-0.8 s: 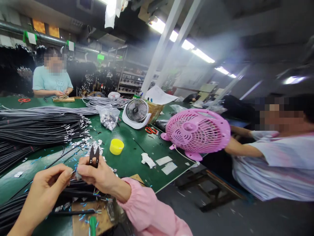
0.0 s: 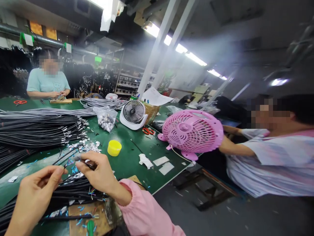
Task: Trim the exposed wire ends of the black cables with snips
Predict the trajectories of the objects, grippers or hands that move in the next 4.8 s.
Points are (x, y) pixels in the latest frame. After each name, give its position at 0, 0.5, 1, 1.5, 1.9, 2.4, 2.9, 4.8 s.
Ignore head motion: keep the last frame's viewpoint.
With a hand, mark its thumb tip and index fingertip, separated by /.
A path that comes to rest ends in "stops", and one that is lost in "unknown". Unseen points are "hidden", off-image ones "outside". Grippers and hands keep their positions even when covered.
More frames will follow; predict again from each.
black thread snips: (90, 164) (91, 167) (89, 169) (89, 163) (93, 161) (87, 176) (88, 167) (91, 167)
black cable: (61, 170) (69, 171) (66, 172) (69, 171) (66, 171) (69, 174) (70, 175) hidden
left hand: (72, 168)/(67, 172) (73, 171)/(70, 177) (74, 168)/(66, 181) (79, 167)/(70, 186) (77, 167)/(67, 185) (72, 174)/(72, 180) (77, 172)/(73, 181) unknown
right hand: (75, 162)/(76, 165) (77, 166)/(74, 167) (75, 169)/(74, 171) (75, 168)/(76, 171) (80, 163)/(79, 167) (74, 172)/(75, 176) (74, 173)/(72, 174) (81, 168)/(75, 161)

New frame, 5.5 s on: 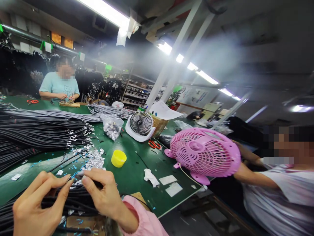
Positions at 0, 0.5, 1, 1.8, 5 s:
black thread snips: (95, 183) (97, 182) (96, 181) (97, 181) (105, 167)
black cable: (66, 182) (68, 178) (68, 179) (69, 179) (59, 190)
right hand: (76, 183)/(77, 185) (80, 180)/(80, 184) (81, 180)/(81, 180) (82, 178)/(80, 181) (100, 147)/(108, 163)

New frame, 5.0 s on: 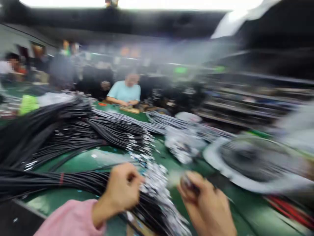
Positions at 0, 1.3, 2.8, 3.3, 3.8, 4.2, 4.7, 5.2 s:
black thread snips: (190, 186) (159, 188) (167, 187) (173, 183) (175, 189) (175, 189) (170, 186) (171, 187)
black cable: (134, 178) (147, 177) (151, 178) (149, 174) (152, 177) (150, 177) (150, 177) (147, 177)
left hand: (140, 172)/(141, 185) (154, 178)/(148, 186) (168, 177)/(140, 188) (166, 177)/(140, 186) (168, 183)/(150, 184) (166, 184)/(148, 182) (168, 181)/(152, 186) (158, 177)/(144, 190)
right hand: (187, 161)/(194, 185) (160, 175)/(153, 178) (159, 175)/(153, 172) (156, 168)/(159, 178) (159, 177)/(155, 175) (162, 176)/(157, 176) (156, 178)/(154, 183) (151, 177)/(152, 181)

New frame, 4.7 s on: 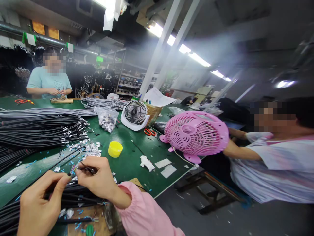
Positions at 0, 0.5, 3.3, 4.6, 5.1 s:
black thread snips: (89, 169) (90, 169) (86, 161) (92, 164) (93, 169)
black cable: hidden hidden (63, 162) (68, 169) (61, 168)
left hand: (73, 173)/(70, 184) (69, 173)/(65, 194) (61, 147)/(59, 143) (71, 170)/(72, 172) (57, 170)/(63, 170)
right hand: (77, 170)/(76, 176) (73, 172)/(73, 176) (79, 163)/(69, 161) (80, 165)/(79, 173) (79, 167)/(74, 178)

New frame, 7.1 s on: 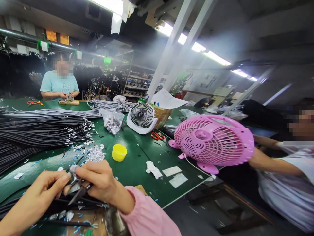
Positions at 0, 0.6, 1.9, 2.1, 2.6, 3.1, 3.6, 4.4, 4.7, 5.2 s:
black thread snips: (81, 191) (92, 167) (89, 175) (87, 168) (91, 174) (92, 175) (92, 174) (94, 168) (97, 159) (86, 179)
black cable: (66, 174) (68, 167) (65, 168) (61, 168) (62, 170) (61, 172) (61, 172) (68, 175) (74, 177) (69, 172)
left hand: (74, 168)/(62, 194) (72, 170)/(72, 170) (66, 169)/(68, 166) (60, 171)/(64, 167) (63, 170)/(68, 167) (58, 172)/(62, 169) (63, 169)/(58, 187) (74, 172)/(67, 192) (74, 173)/(73, 185) (72, 172)/(73, 184)
right hand: (74, 179)/(70, 181) (78, 163)/(75, 168) (69, 176)/(72, 171) (77, 168)/(72, 158) (76, 170)/(69, 171) (76, 170)/(70, 169) (76, 170)/(73, 170) (72, 172)/(81, 184) (81, 161)/(86, 170) (77, 169)/(77, 179)

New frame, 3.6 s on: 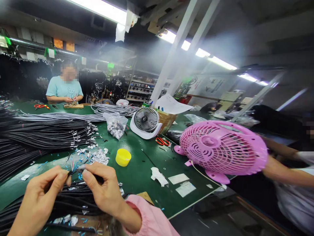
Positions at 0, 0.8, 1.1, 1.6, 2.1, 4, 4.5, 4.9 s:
black thread snips: (97, 178) (99, 172) (102, 163) (91, 182) (96, 170) (97, 176) stops
black cable: (67, 174) (74, 178) (80, 180) (75, 175) (76, 175) (70, 172) (68, 176) (65, 178)
left hand: (70, 171)/(65, 189) (81, 175)/(73, 195) (80, 176)/(79, 188) (79, 175)/(78, 187) (77, 176)/(75, 186) (68, 179)/(72, 173) (73, 176)/(72, 182) unknown
right hand: (81, 173)/(78, 173) (78, 175)/(86, 187) (86, 164)/(90, 174) (83, 172)/(82, 182) (83, 164)/(94, 178) (78, 173)/(77, 177) (80, 176)/(76, 175) (81, 172)/(77, 178)

